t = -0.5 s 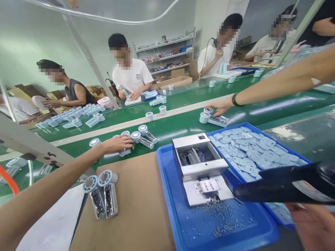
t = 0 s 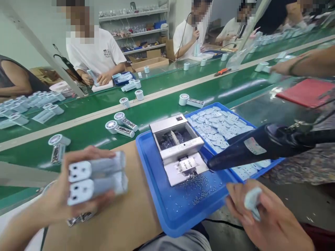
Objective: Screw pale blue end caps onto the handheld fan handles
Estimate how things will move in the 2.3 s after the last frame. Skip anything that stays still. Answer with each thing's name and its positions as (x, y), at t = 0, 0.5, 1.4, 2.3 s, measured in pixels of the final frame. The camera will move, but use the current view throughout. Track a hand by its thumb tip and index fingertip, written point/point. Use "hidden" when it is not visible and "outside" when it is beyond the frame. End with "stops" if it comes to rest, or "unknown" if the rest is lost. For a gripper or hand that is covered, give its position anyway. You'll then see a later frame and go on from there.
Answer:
pair of pale blue handheld fans: (94, 178) (133, 209) (138, 216) (137, 214)
pale blue end cap: (253, 199) (135, 195) (138, 203) (140, 200)
pale blue end cap: hidden (156, 195) (150, 201) (140, 226)
left hand: (114, 197)/(104, 167) (143, 222)/(125, 189) (156, 227)/(130, 210) outside/(136, 205)
right hand: (254, 187)/(249, 214) (132, 189)/(138, 193) (134, 201)/(144, 195) (129, 220)/(145, 231)

